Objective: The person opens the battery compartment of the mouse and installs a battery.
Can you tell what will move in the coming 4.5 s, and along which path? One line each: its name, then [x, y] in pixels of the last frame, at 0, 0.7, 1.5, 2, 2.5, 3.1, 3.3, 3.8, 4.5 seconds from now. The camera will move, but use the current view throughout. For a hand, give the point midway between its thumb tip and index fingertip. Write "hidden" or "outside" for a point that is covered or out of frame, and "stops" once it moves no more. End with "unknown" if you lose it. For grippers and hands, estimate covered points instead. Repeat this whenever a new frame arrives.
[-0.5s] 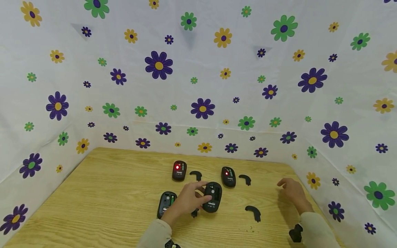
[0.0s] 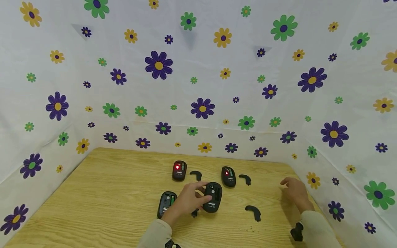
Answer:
blue battery: hidden hidden [272, 189] [261, 185] [250, 184] [241, 186] [238, 187] [232, 187] [223, 191]
right hand: [283, 184] [280, 188] [266, 179] [256, 176] [247, 176] [239, 178] [236, 178] [230, 178] [222, 181]

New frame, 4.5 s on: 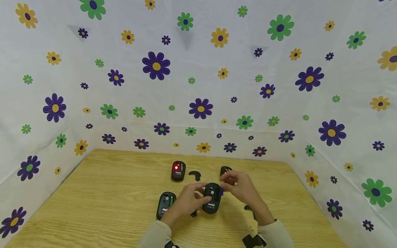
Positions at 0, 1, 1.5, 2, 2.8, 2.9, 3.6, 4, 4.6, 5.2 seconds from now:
black wireless mouse: [212, 198] [212, 199] [212, 199] [211, 199] [211, 198] [212, 199] [214, 202] [215, 202] [223, 204] [228, 206]
blue battery: [221, 191] [219, 195] [217, 197] [216, 198] [216, 198] [217, 198] [220, 201] [220, 201] [228, 202] [233, 204]
left hand: [211, 189] [212, 189] [212, 190] [211, 189] [212, 188] [212, 189] [215, 192] [215, 193] [222, 196] [227, 197]
right hand: [221, 181] [217, 184] [217, 186] [216, 187] [215, 185] [215, 185] [217, 189] [218, 189] [225, 191] [229, 192]

